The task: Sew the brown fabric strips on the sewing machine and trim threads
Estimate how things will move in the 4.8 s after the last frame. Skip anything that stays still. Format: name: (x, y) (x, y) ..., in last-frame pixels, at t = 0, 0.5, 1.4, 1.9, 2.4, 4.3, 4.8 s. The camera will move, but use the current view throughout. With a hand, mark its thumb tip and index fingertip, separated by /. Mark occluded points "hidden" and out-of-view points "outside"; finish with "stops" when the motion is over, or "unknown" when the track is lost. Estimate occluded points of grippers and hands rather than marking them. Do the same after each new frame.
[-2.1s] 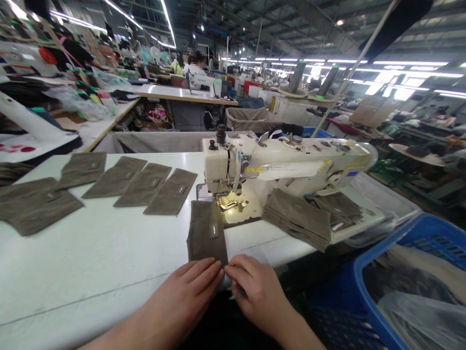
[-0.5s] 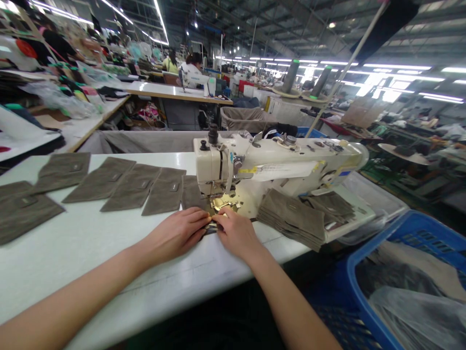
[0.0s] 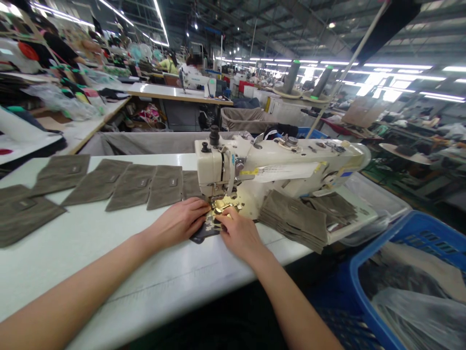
brown fabric pieces with labels: (193, 187) (190, 185) (186, 215) (163, 211) (162, 202) (45, 185) (22, 189)
left hand: (206, 217)/(213, 213) (205, 215)/(209, 203) (179, 206)/(174, 205) (165, 189)/(165, 183) (158, 190)/(151, 185) (39, 166)/(26, 164) (9, 182)/outside
right hand: (223, 227)/(215, 220) (225, 232)/(218, 223) (227, 232)/(220, 227) stops

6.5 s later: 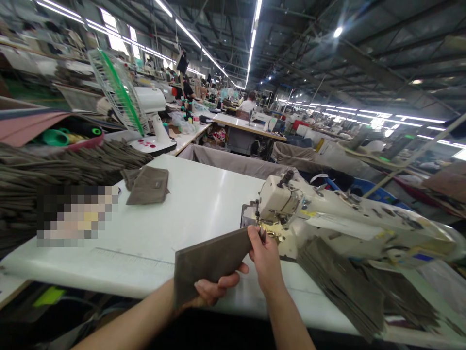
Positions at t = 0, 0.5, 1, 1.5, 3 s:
brown fabric pieces with labels: (211, 262) (222, 268) (227, 257) (231, 282) (236, 233)
small thread snips: (262, 234) (271, 234) (281, 243) (279, 243) (252, 268)
left hand: (230, 260)/(243, 270) (220, 232)/(233, 249) (221, 243)/(219, 248) (227, 256)/(223, 269) (226, 242)/(225, 241)
right hand: (250, 225)/(247, 240) (258, 226)/(253, 236) (268, 234)/(262, 240) (264, 233)/(258, 239) (249, 257)/(242, 254)

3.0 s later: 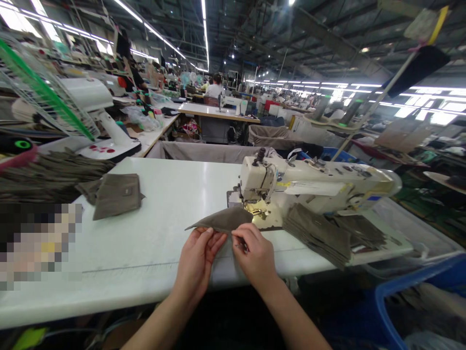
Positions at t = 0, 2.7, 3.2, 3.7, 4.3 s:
brown fabric pieces with labels: (222, 220) (99, 180) hidden hidden hidden
brown fabric piece with label: hidden hidden (320, 219) (314, 216) (281, 241)
small thread snips: (242, 246) hidden (300, 239) (321, 228) hidden
left hand: (213, 230)/(212, 229) (102, 174)/(98, 177) unknown

